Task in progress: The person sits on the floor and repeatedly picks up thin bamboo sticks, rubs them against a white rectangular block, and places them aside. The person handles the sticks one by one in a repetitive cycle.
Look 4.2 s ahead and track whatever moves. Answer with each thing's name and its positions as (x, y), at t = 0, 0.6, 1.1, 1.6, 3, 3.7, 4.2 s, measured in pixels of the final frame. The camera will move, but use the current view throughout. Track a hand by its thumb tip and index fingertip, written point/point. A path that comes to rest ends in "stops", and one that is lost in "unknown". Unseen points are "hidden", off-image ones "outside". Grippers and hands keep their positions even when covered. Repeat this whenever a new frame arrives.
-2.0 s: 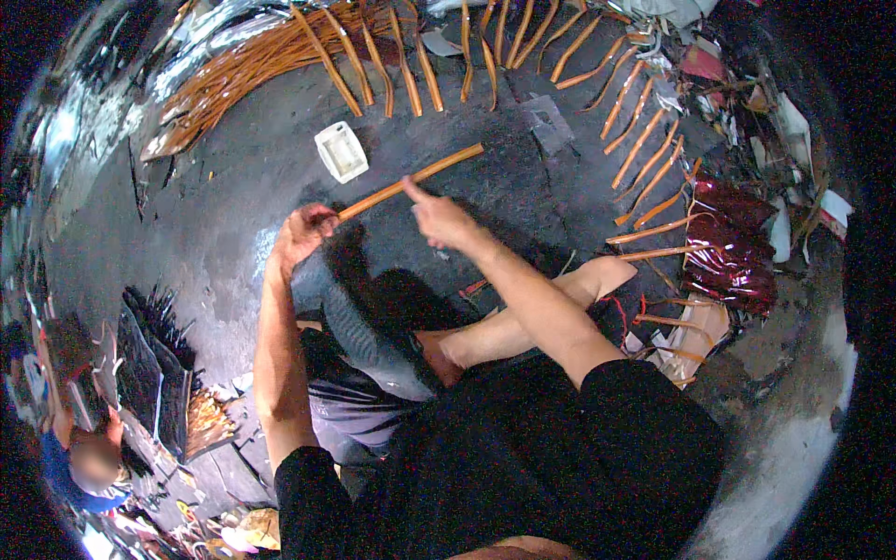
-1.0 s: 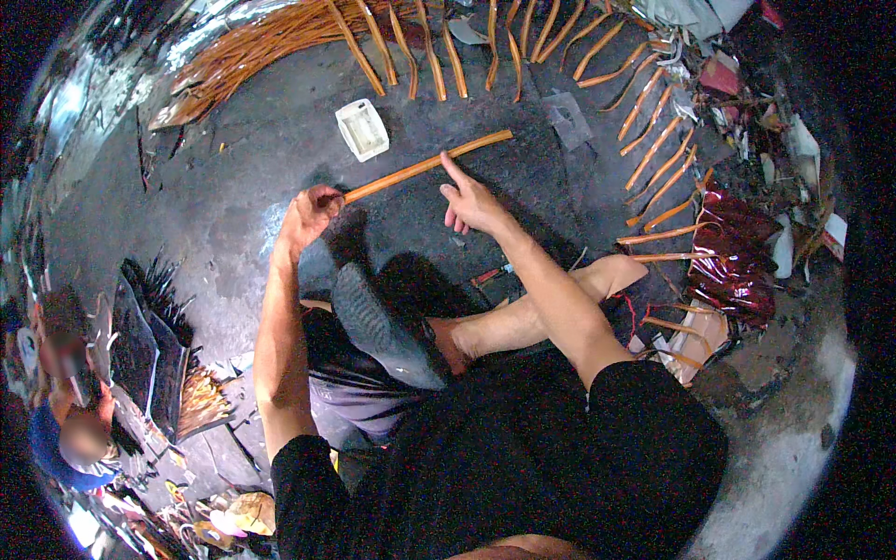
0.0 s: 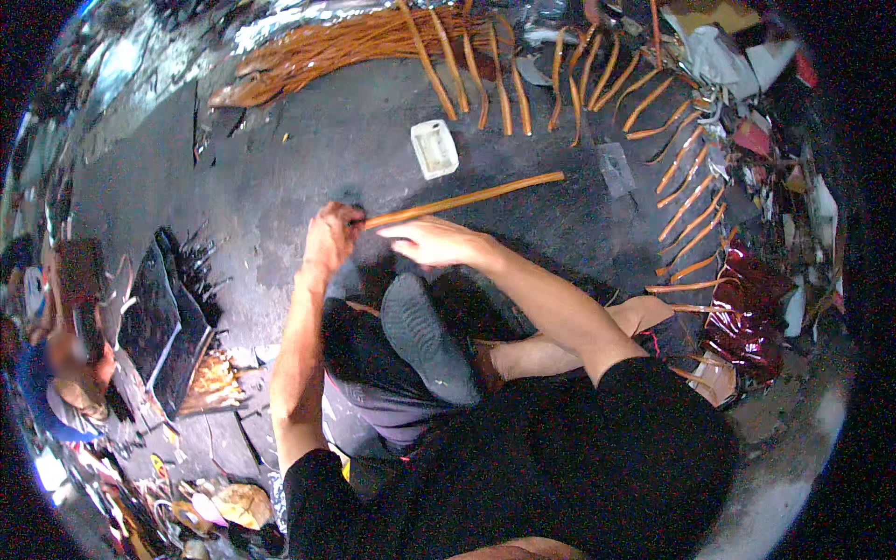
thin orange strip: (462, 199) (492, 99) outside (372, 44) stops
left hand: (352, 223)/(354, 212) (399, 77)/(412, 74) outside (468, 78)/(464, 67) (488, 74)/(483, 70) (496, 68)/(486, 61) (438, 2)/(421, 5)
right hand: (399, 243)/(381, 229) (554, 207)/(544, 189) (558, 192)/(552, 176) (537, 197)/(540, 178) stops

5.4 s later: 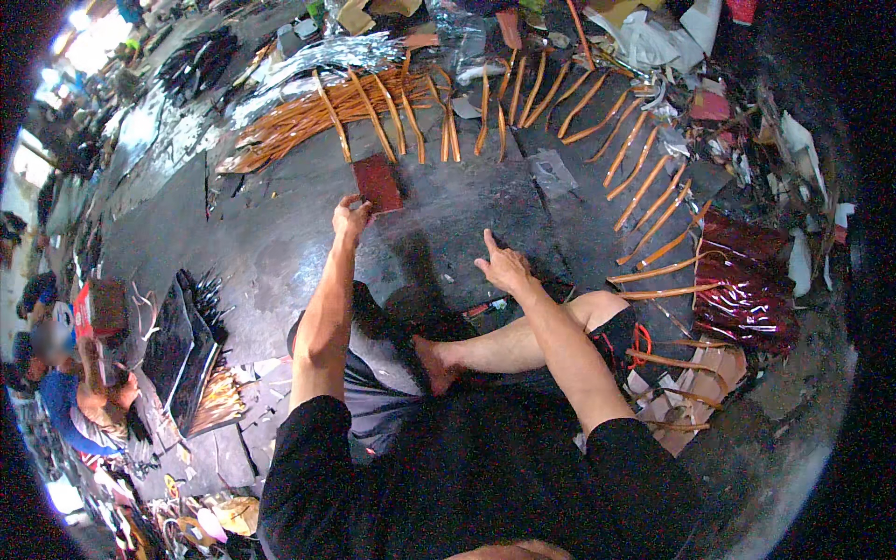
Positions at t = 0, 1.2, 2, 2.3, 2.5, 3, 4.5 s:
thin orange strip: (658, 224) (658, 224) (658, 224) (658, 224) (658, 224) (658, 224) (476, 229)
left hand: (374, 199)/(366, 194) (313, 273)/(314, 268) (317, 271)/(317, 262) (318, 268)/(318, 260) (308, 262)/(311, 256) (480, 126)/(497, 104) (469, 213)/(470, 207)
right hand: (482, 260)/(495, 229) (443, 265)/(442, 271) (506, 252)/(514, 233) (453, 276)/(456, 259) (460, 268)/(466, 252) (476, 347)/(509, 200) (517, 246)/(508, 236)

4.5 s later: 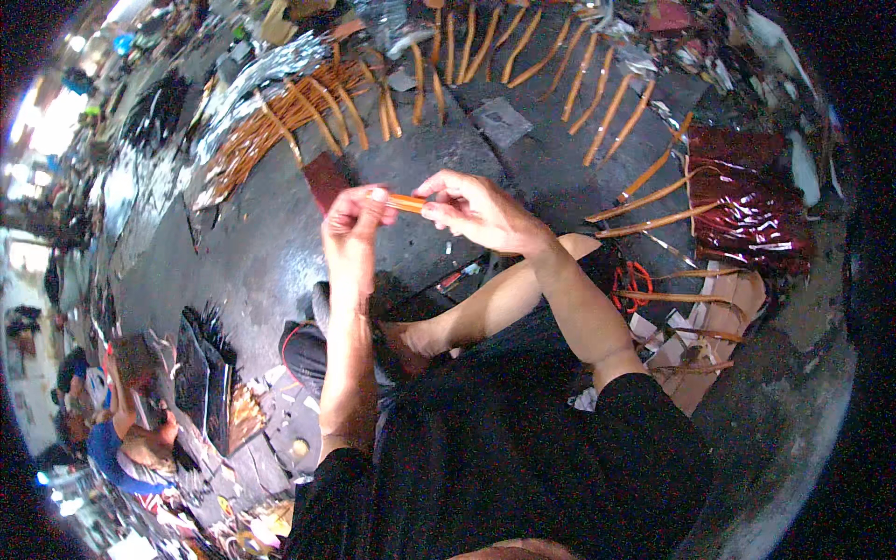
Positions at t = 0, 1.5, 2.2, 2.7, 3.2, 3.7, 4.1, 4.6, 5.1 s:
thin orange strip: (409, 204) (373, 245) (350, 258) (347, 266) (349, 271) (350, 278) (342, 278) (330, 289) (318, 288)
left hand: (374, 197)/(378, 189) (319, 240)/(324, 239) (298, 264)/(302, 252) (271, 274)/(287, 258) (254, 278)/(267, 268) (236, 287)/(245, 275) (214, 299)/(219, 284) (196, 306)/(198, 293) (190, 301)/(194, 290)
right hand: (431, 216)/(423, 207) (340, 256)/(340, 237) (309, 268)/(311, 251) (314, 276)/(318, 265) (324, 279)/(327, 268) (338, 284)/(341, 276) (359, 286)/(359, 275) (380, 293)/(380, 284) (405, 290)/(402, 280)

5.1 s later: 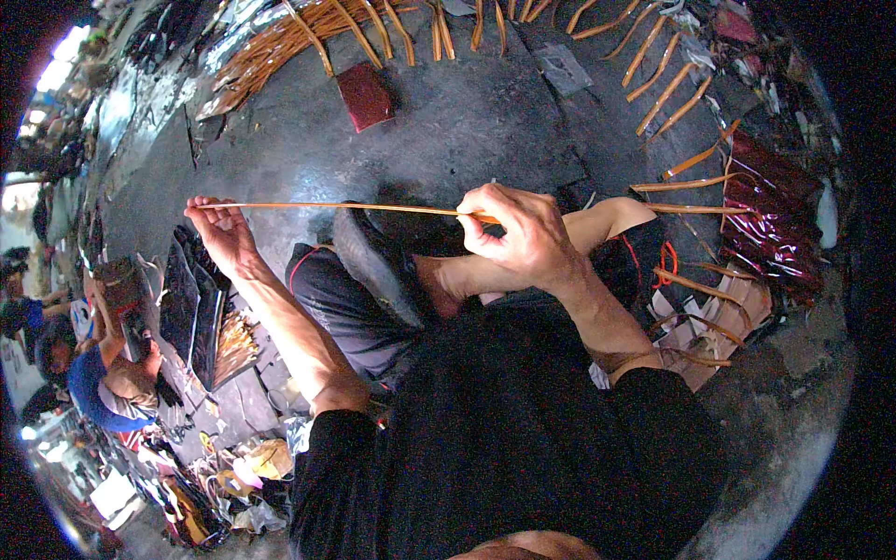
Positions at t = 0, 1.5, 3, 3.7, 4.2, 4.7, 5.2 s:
thin orange strip: (357, 206) (400, 161) (375, 181) (374, 184) (398, 177) (385, 170) (389, 169)
left hand: (187, 217)/(193, 204) (239, 190)/(239, 185) (325, 193)/(323, 177) (328, 179)/(335, 179) (261, 184)/(268, 177) (293, 198)/(296, 196) (337, 175)/(332, 162)
right hand: (469, 221)/(471, 210) (548, 157)/(552, 153) (405, 184)/(397, 162) (397, 191)/(401, 182) (545, 185)/(551, 181) (670, 172)/(674, 170) (642, 136)/(640, 131)

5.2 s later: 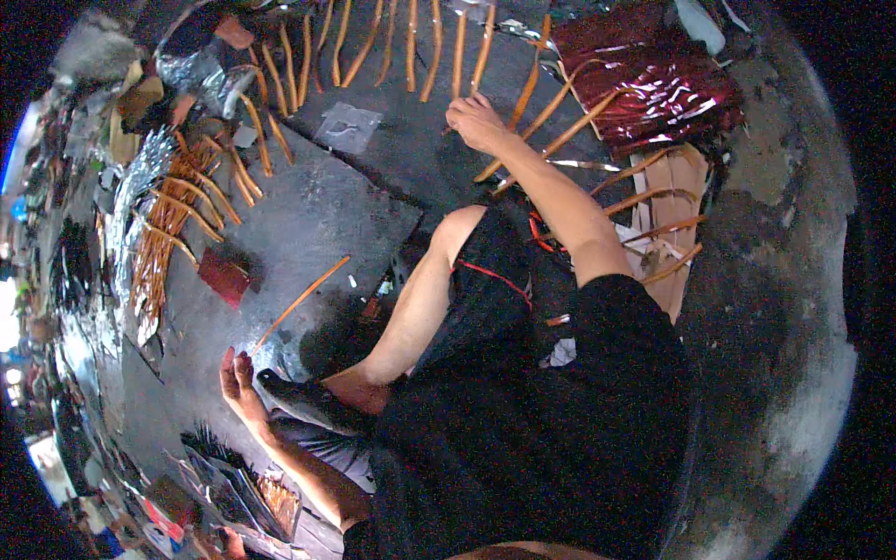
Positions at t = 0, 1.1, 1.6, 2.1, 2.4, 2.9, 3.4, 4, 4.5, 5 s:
thin orange strip: (479, 63) (200, 416) (189, 418) (199, 396) (209, 384) (224, 380) (244, 372) (259, 359) (275, 322) (275, 322)
left hand: (238, 361)/(233, 349) (203, 379)/(204, 363) (150, 399)/(151, 380) (126, 390)/(127, 375) (123, 393)/(127, 383) (124, 403)/(127, 393) (136, 400)/(140, 398) (155, 391)/(158, 388) (207, 369)/(207, 369) (219, 380)/(216, 371)
right hand: (456, 123)/(451, 119) (218, 381)/(212, 370) (206, 387)/(202, 378) (241, 371)/(234, 367) (266, 369)/(259, 365) (296, 369)/(293, 364) (326, 358)/(320, 353) (350, 340)/(346, 332) (379, 176)/(372, 162) (463, 103)/(453, 100)

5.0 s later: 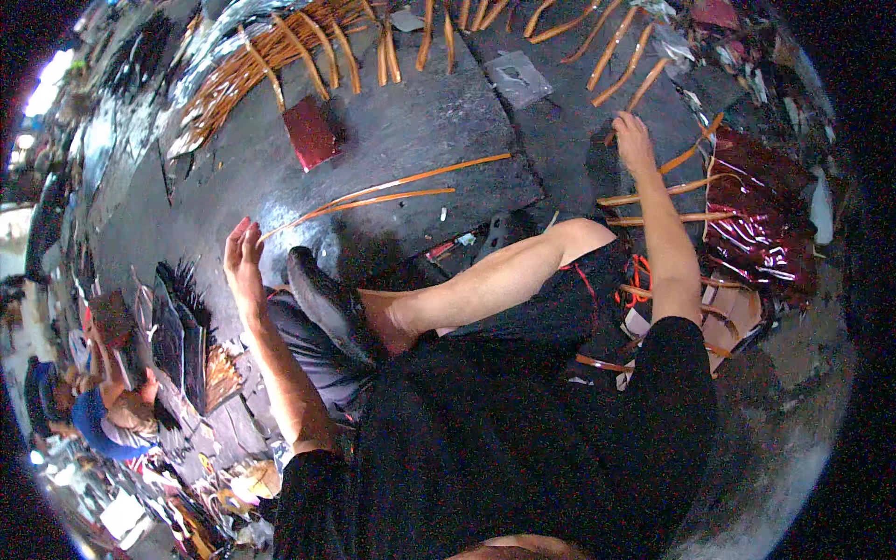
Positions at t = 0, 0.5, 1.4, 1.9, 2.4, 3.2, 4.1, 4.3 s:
thin orange strip: (643, 88) (446, 167) (244, 314) (222, 325) (240, 296) (272, 277) (313, 248) (346, 211)
left hand: (248, 232)/(248, 220) (407, 197)/(399, 158) (226, 242)/(250, 219) (148, 255)/(156, 229) (137, 243)/(146, 230) (137, 242)/(142, 243) (162, 230)/(164, 228) (181, 216)/(189, 204)
right hand: (622, 130)/(614, 121) (472, 173)/(462, 155) (271, 251)/(277, 234) (294, 267)/(291, 260) (330, 269)/(325, 264) (394, 282)/(390, 280) (448, 271)/(464, 261) (479, 226)/(480, 208)

